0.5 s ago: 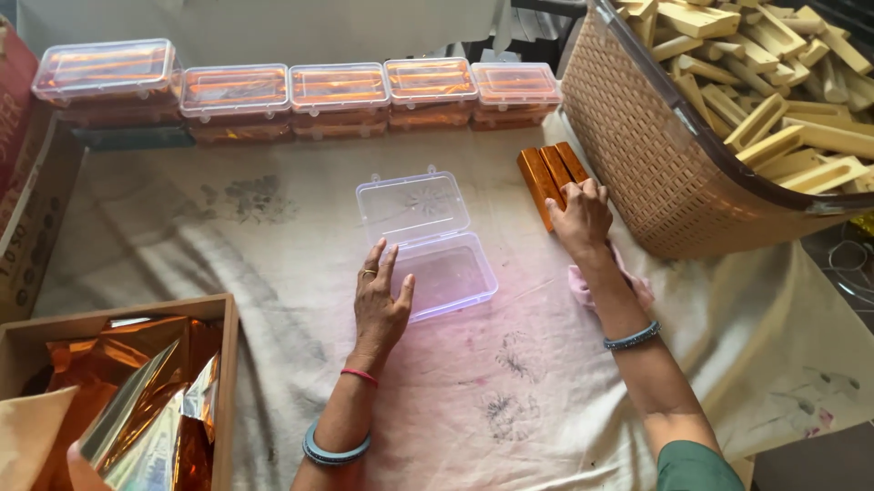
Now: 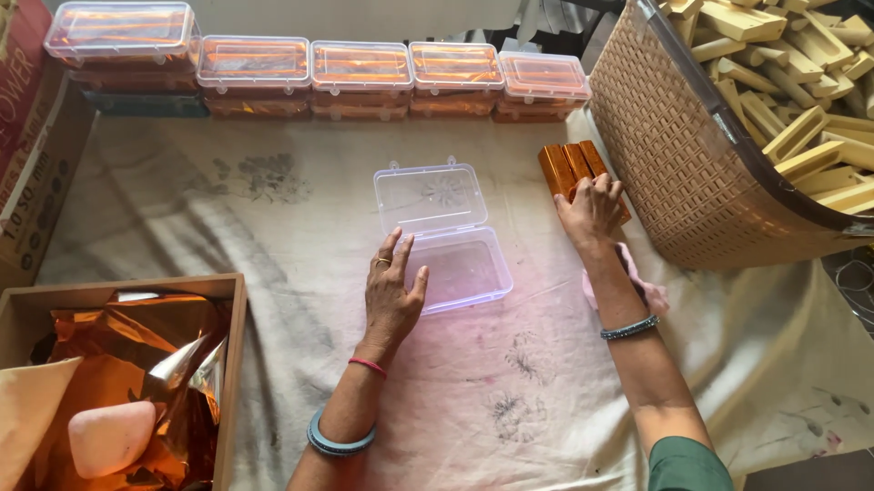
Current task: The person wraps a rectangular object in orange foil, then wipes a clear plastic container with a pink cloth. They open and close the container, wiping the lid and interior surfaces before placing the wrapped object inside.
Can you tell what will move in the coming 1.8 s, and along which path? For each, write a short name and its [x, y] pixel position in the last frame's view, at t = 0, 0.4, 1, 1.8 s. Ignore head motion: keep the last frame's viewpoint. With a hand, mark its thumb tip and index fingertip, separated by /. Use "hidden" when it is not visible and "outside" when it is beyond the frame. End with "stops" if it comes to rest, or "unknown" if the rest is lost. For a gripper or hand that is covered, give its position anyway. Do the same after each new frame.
orange foil-wrapped bars: [560, 181] [559, 184] [542, 189] [450, 261]
left hand: [424, 270]/[409, 237] [424, 270]/[408, 238] [416, 258]/[409, 236] [404, 266]/[401, 227]
right hand: [554, 199]/[579, 189] [549, 200]/[582, 182] [546, 203]/[564, 188] [474, 267]/[452, 248]

